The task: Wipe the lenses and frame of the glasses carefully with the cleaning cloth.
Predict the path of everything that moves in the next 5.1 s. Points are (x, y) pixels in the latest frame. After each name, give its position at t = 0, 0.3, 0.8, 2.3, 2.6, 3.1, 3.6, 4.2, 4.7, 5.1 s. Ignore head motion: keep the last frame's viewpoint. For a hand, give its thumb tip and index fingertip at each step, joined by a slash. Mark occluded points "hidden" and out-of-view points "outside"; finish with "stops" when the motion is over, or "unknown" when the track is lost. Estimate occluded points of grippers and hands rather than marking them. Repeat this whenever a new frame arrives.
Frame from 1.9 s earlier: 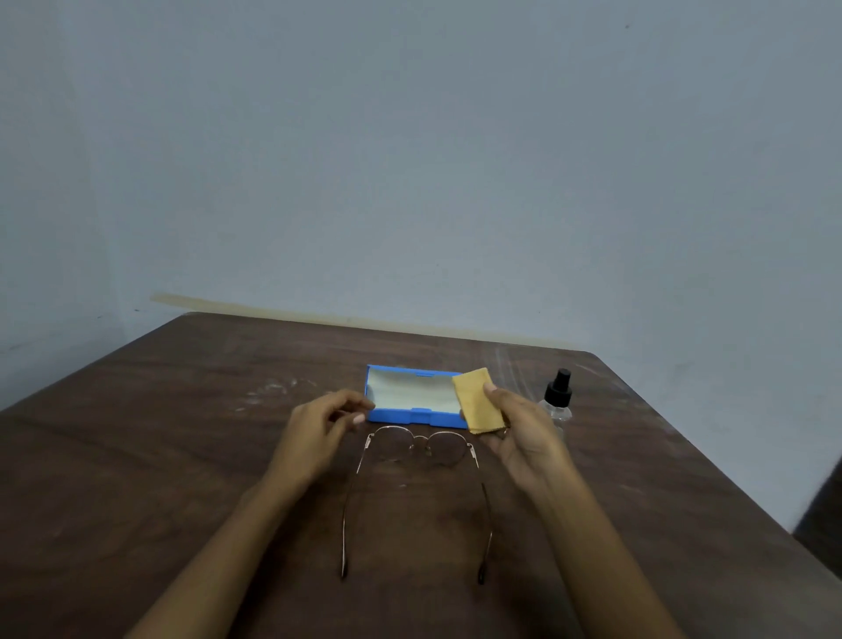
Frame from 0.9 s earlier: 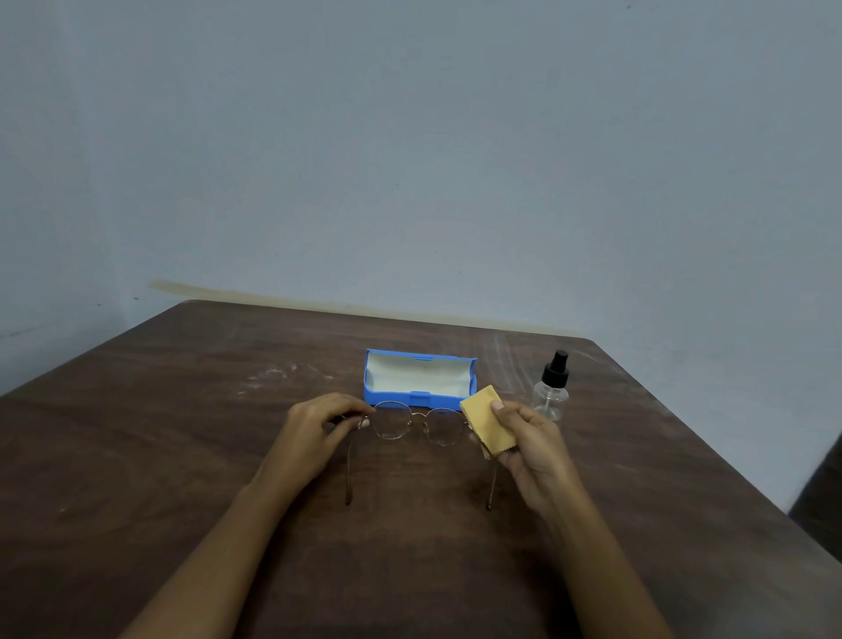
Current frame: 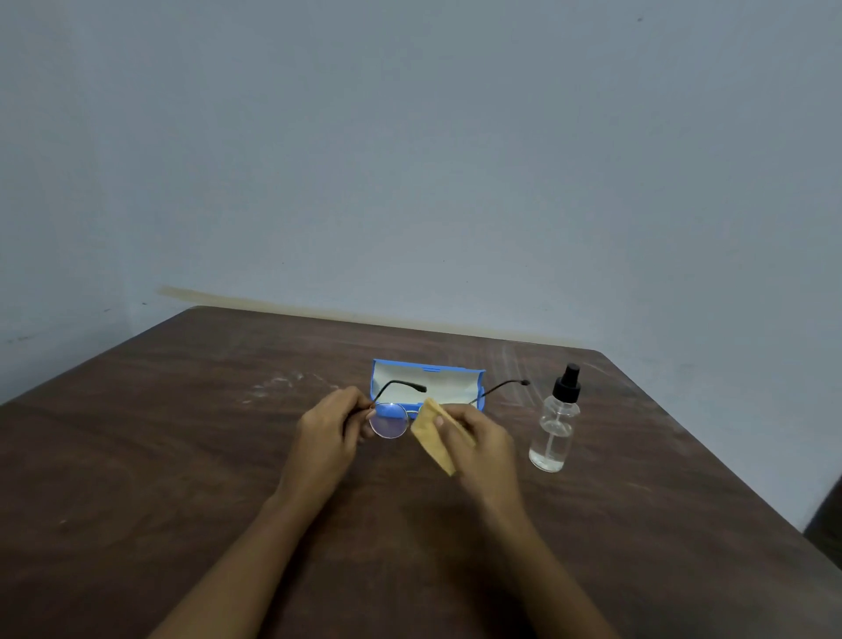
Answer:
thin metal-framed glasses: (412, 416) (418, 397) (415, 409) (415, 412) (414, 411) (415, 415) (409, 406) (410, 409) (413, 414) (415, 415)
yellow cleaning cloth: (435, 436) (408, 403) (393, 416) (392, 423) (399, 424) (394, 419) (447, 399) (442, 414) (445, 422) (438, 415)
left hand: (363, 410)/(368, 421) (365, 408)/(371, 418) (342, 420)/(359, 417) (348, 415)/(368, 416) (351, 416)/(364, 419) (347, 417)/(366, 417) (333, 413)/(351, 413) (336, 411)/(349, 414) (341, 417)/(355, 414) (341, 416)/(358, 416)
right hand: (434, 416)/(426, 410) (397, 414)/(394, 412) (386, 457)/(380, 434) (393, 458)/(382, 443) (390, 465)/(387, 458) (397, 450)/(381, 433) (447, 417)/(445, 401) (421, 459)/(419, 433) (442, 433)/(440, 419) (431, 434)/(427, 430)

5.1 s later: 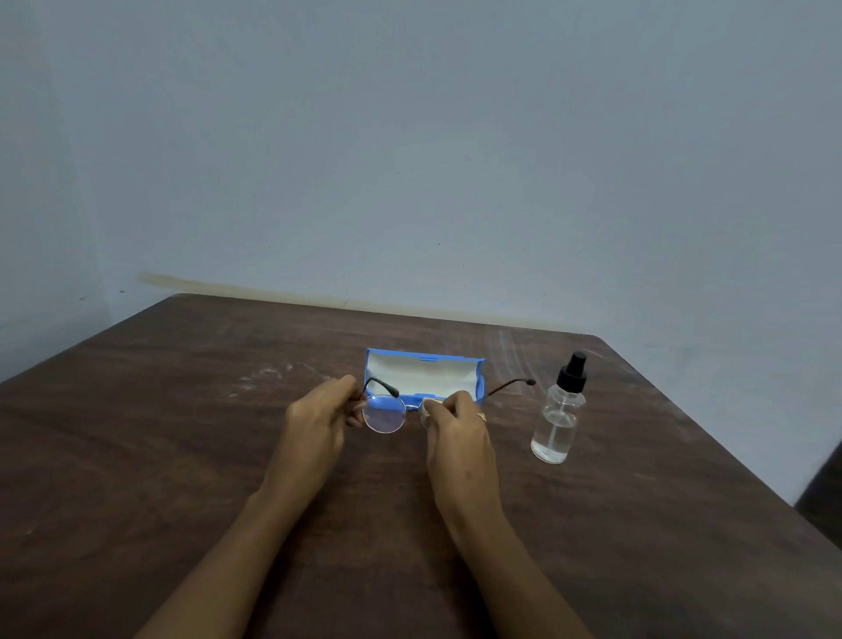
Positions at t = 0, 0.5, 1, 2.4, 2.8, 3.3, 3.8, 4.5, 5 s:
thin metal-framed glasses: (413, 410) (409, 411) (400, 412) (401, 408) (411, 411) (404, 409) (396, 395) (406, 384) (404, 363)
yellow cleaning cloth: (437, 408) (439, 413) (424, 416) (436, 423) (437, 413) (426, 415) (445, 414) (484, 397) (411, 382)
left hand: (334, 412)/(352, 411) (336, 410)/(350, 411) (327, 403)/(335, 408) (327, 405)/(338, 405) (334, 413)/(350, 410) (327, 407)/(341, 403) (320, 395)/(334, 398) (349, 396)/(349, 398) (350, 397)/(352, 391)
right hand: (430, 428)/(426, 424) (439, 420)/(434, 410) (428, 427)/(413, 413) (434, 421)/(426, 411) (416, 432)/(432, 441) (425, 410)/(422, 406) (457, 409)/(445, 407) (479, 380)/(484, 370) (423, 384)/(413, 364)

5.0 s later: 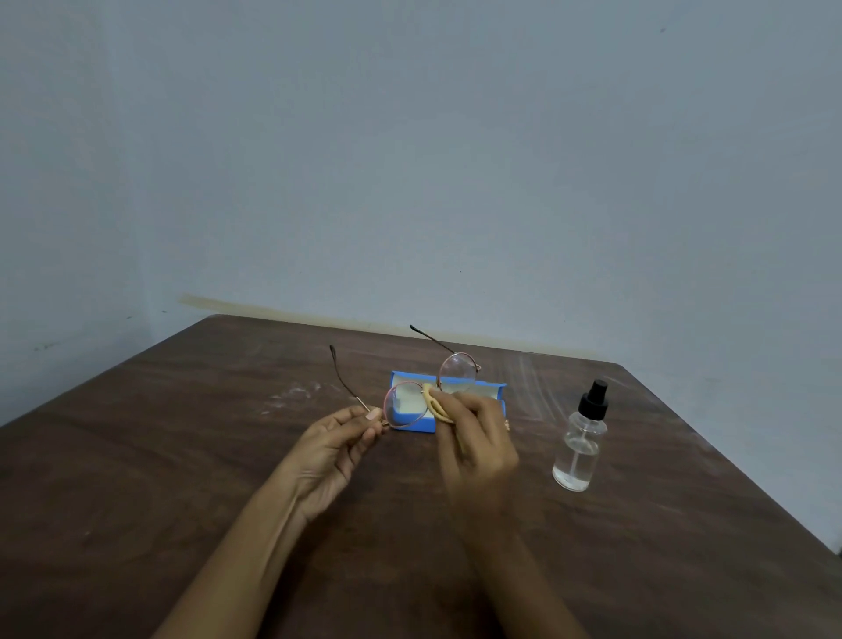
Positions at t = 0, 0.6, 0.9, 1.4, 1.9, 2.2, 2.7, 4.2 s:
thin metal-framed glasses: (429, 386) (433, 386) (430, 389) (443, 401) (435, 399) (444, 404) (443, 402) (436, 399)
yellow cleaning cloth: (437, 404) (403, 411) (415, 428) (421, 400) (418, 426) (432, 414) (405, 428) (416, 416)
left hand: (377, 418)/(379, 412) (395, 429)/(391, 420) (398, 429)/(391, 422) (393, 428)/(392, 427) (383, 428)/(387, 421) (391, 430)/(391, 427) (395, 432)/(386, 421) (398, 442)/(390, 430)
right hand: (448, 407)/(438, 387) (401, 420)/(392, 392) (410, 434)/(405, 414) (429, 413)/(422, 396) (421, 437)/(410, 421) (440, 425)/(432, 408) (411, 434)/(397, 421) (426, 430)/(415, 413)

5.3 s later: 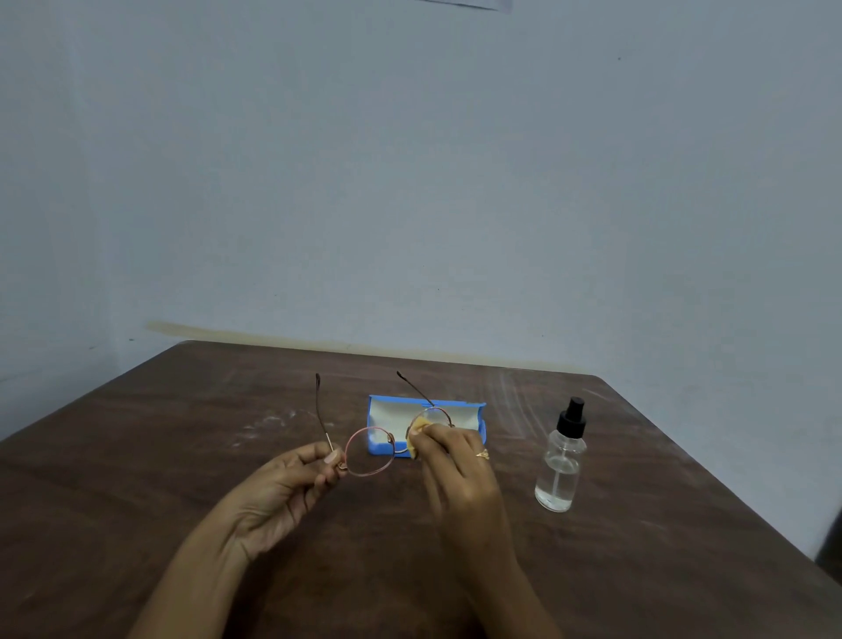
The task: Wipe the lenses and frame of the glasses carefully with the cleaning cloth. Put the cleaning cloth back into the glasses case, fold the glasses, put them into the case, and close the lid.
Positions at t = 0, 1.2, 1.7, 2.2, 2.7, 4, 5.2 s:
thin metal-framed glasses: (399, 445) (400, 447) (394, 433) (401, 447) (399, 443) (401, 444) (428, 476)
yellow cleaning cloth: (418, 431) (417, 439) (440, 441) (419, 426) (450, 436) (456, 472) (535, 528)
left hand: (330, 505)/(345, 468) (333, 498)/(347, 464) (326, 501)/(343, 459) (340, 497)/(343, 463) (334, 496)/(339, 460) (341, 457)/(344, 453) (365, 468)/(377, 474)
right hand: (427, 443)/(418, 430) (424, 454)/(414, 439) (447, 448)/(438, 432) (429, 440)/(421, 420) (455, 441)/(449, 424) (457, 448)/(453, 447) (552, 509)/(555, 478)

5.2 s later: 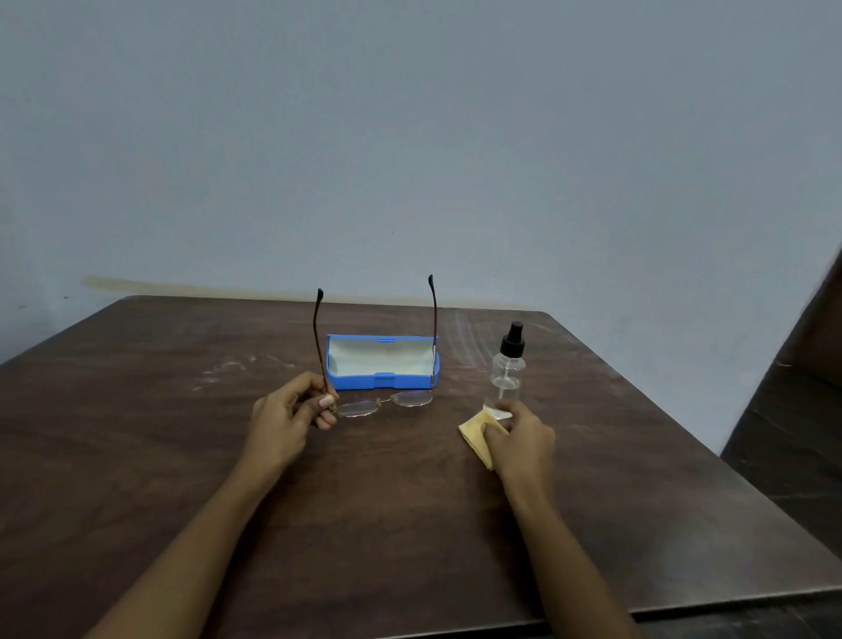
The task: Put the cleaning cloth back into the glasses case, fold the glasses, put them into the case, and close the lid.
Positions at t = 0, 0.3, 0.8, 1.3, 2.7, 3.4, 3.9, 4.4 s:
yellow cleaning cloth: (480, 436) (481, 442) (493, 444) (507, 447) stops
left hand: (325, 398)/(336, 401) (327, 398)/(338, 402) (324, 396)/(336, 400) (323, 390)/(338, 394) (323, 382)/(336, 363) (305, 391)/(332, 353) (304, 396)/(339, 363) (319, 385)/(339, 367)
right hand: (496, 421)/(499, 396) (492, 422)/(499, 403) (441, 375)/(442, 358) (436, 379)/(435, 364) (427, 394)/(420, 388) (424, 394)/(417, 389) (423, 393)/(418, 380) (425, 391)/(423, 352)

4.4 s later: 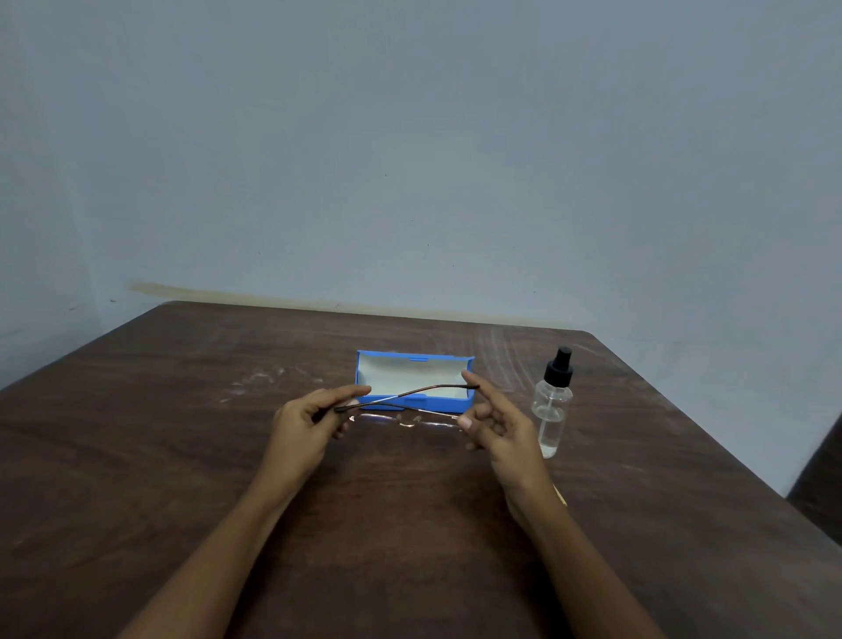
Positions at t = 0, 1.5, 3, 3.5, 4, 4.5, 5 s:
thin metal-framed glasses: (408, 418) (409, 417) (406, 444) stops
left hand: (346, 406)/(368, 387) (354, 412)/(363, 409) (350, 441)/(356, 442) (350, 447)/(356, 443) (351, 428)/(342, 431) (520, 462)/(511, 444) (559, 491)/(530, 458)
right hand: (459, 418)/(459, 376) (461, 415)/(457, 407) (459, 442)/(453, 437) (462, 447)/(452, 439) (470, 433)/(456, 429) (560, 444)/(537, 431) (552, 469)/(540, 457)

